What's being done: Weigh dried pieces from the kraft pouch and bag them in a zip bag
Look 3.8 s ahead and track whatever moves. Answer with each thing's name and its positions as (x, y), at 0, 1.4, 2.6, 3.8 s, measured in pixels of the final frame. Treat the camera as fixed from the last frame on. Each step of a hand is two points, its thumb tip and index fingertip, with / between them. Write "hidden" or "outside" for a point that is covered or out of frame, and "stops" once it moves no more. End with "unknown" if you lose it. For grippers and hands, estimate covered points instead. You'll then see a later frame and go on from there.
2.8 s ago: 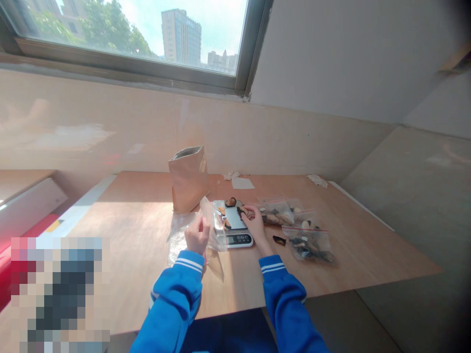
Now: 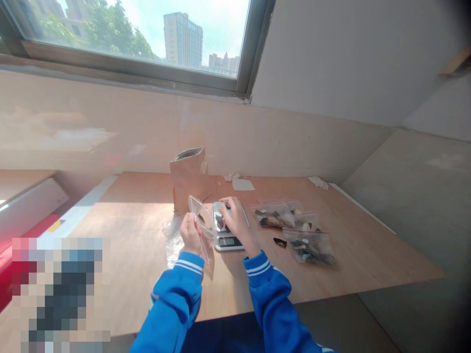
bunch of tan and brown dried pieces: (221, 217) (208, 216) hidden hidden
right hand: (224, 208)/(218, 203) (204, 213)/(203, 212) (234, 211)/(225, 206) (208, 232)/(216, 208)

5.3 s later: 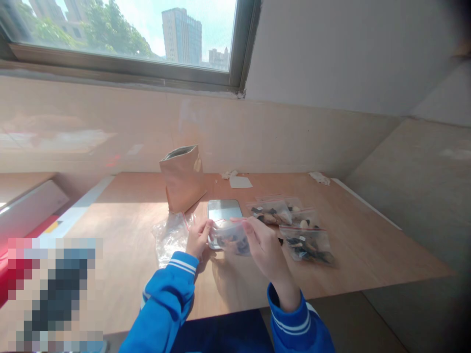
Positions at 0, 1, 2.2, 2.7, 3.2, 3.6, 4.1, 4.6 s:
clear zip bag: (230, 236) (231, 245) (233, 245) (234, 245) (236, 244) (234, 244) stops
left hand: (211, 221)/(214, 231) (212, 221)/(207, 235) (215, 228)/(215, 227) (215, 226)/(211, 221) (216, 227)/(213, 231) stops
right hand: (240, 223)/(227, 224) (252, 228)/(248, 229) (258, 228)/(254, 227) (260, 227)/(257, 228) (264, 229)/(260, 229) (261, 229)/(258, 228) (257, 229)/(255, 228) (255, 229)/(253, 229)

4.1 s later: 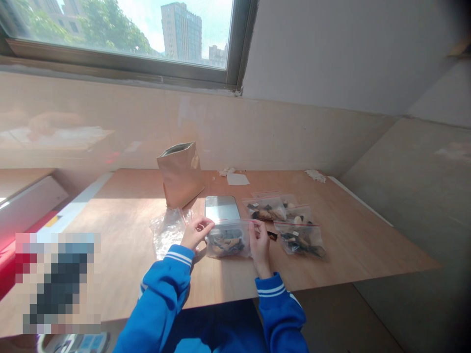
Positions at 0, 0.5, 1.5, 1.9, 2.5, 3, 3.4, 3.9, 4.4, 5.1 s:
left hand: (213, 224)/(212, 227) (213, 224)/(211, 227) (214, 224)/(214, 226) (213, 224)/(212, 226) (216, 226)/(215, 226) (216, 228)/(214, 228) (218, 229)/(217, 230) (219, 230)/(217, 231) (222, 231)/(221, 233) (223, 233)/(222, 234)
right hand: (252, 224)/(251, 224) (250, 224)/(248, 224) (244, 225)/(243, 225) (241, 227)/(240, 227) (238, 228)/(236, 229) (236, 229)/(236, 230) (232, 232)/(232, 233) (232, 231)/(233, 234) (230, 232)/(229, 233) (226, 234)/(227, 236)

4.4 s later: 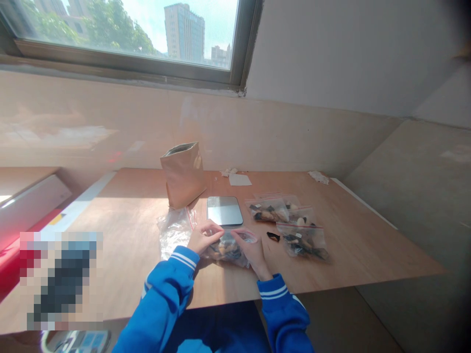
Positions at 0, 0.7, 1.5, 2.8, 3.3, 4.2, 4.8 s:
clear zip bag: (227, 248) (227, 249) (226, 248) (228, 245) (231, 243) (270, 209) (270, 215)
left hand: (224, 232)/(223, 233) (225, 234)/(224, 235) (225, 232)/(219, 236) (212, 219)/(221, 225) (209, 215)/(216, 221) (192, 213)/(200, 221) (176, 213)/(182, 212)
right hand: (232, 233)/(231, 233) (229, 235)/(229, 236) (228, 234)/(229, 238) (252, 224)/(242, 232) (263, 226)/(250, 239) (291, 191)/(287, 200) (271, 240)/(266, 234)

